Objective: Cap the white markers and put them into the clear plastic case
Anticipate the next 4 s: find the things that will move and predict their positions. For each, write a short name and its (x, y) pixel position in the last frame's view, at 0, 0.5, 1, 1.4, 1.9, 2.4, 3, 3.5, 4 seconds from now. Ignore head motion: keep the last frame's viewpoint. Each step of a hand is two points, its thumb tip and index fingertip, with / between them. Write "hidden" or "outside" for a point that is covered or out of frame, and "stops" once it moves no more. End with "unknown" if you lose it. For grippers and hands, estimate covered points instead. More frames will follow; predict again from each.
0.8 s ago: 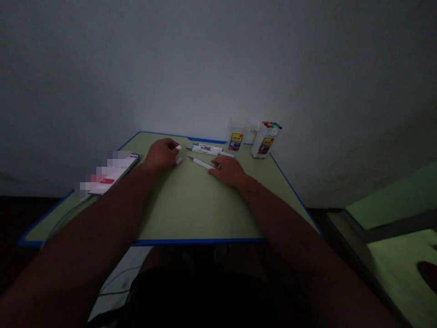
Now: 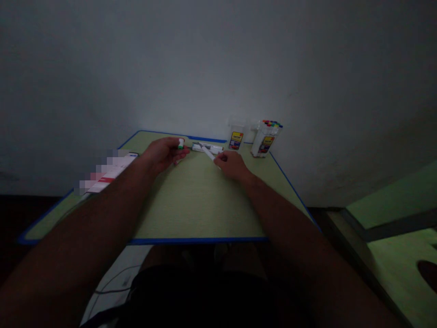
white marker cap with green end: (181, 144) (185, 147) (187, 149) stops
left hand: (182, 143)/(183, 141) (186, 146)/(188, 145) (188, 148)/(189, 147) stops
right hand: (216, 160)/(215, 162) (220, 154)/(218, 150) (221, 155)/(219, 153) stops

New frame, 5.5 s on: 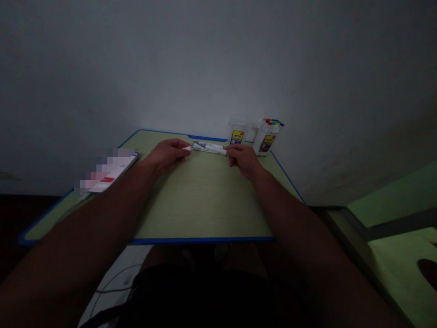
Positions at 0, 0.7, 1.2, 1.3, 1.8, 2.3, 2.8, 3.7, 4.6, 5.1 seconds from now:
white marker cap with green end: (187, 149) (188, 148) (190, 149) (190, 149) (189, 149) (191, 148) (197, 149) (189, 152) stops
left hand: (192, 154)/(189, 148) (194, 155)/(192, 147) (196, 156)/(195, 149) (196, 156)/(195, 149) (195, 156)/(194, 149) (198, 155)/(195, 148) (204, 157)/(202, 149) (197, 158)/(195, 152) stops
right hand: (226, 153)/(224, 150) (225, 151)/(227, 145) (222, 152)/(226, 148) (221, 153)/(226, 148) (219, 154)/(225, 147) (218, 156)/(224, 151) (219, 163)/(219, 156) (215, 154)/(219, 150) (220, 152)/(224, 147) (221, 147)/(226, 148)

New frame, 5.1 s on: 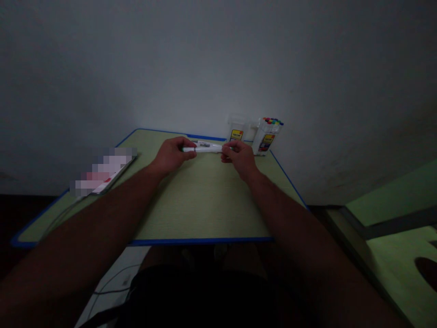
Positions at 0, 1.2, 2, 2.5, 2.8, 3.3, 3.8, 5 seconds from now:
white marker with green end: (213, 149) (212, 155) (213, 150) (214, 148) (213, 148) (213, 148) (214, 146) (204, 149)
white marker cap with green end: (189, 149) (192, 148) (187, 146) (189, 146) (188, 146) (189, 146) (189, 142) (176, 137)
left hand: (196, 155)/(195, 148) (202, 156)/(199, 148) (198, 151)/(194, 146) (197, 152)/(195, 146) (194, 150)/(195, 144) (194, 151)/(195, 144) (185, 139)/(195, 140) (172, 129)/(193, 134)
right hand: (220, 146)/(225, 147) (215, 159)/(218, 159) (221, 155)/(223, 151) (225, 151)/(226, 147) (227, 150)/(227, 146) (226, 151)/(226, 147) (226, 149)/(226, 147) (215, 157)/(217, 156)

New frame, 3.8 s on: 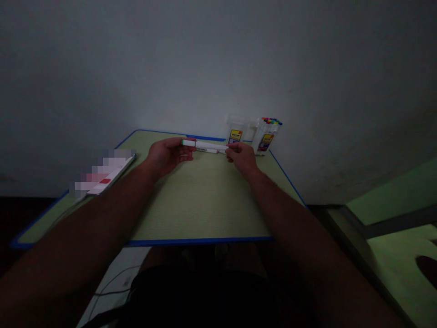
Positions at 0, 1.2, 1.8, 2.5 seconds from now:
white marker with green end: (213, 147) (203, 150) (205, 148) (209, 145)
white marker cap with green end: (188, 143) (175, 138) (178, 136) (186, 140)
left hand: (184, 140)/(194, 141) (172, 130)/(192, 134) (174, 131)/(192, 133) (181, 140)/(184, 137)
right hand: (225, 150)/(225, 148) (214, 158)/(216, 156) (217, 156)/(217, 154) (222, 152)/(223, 146)

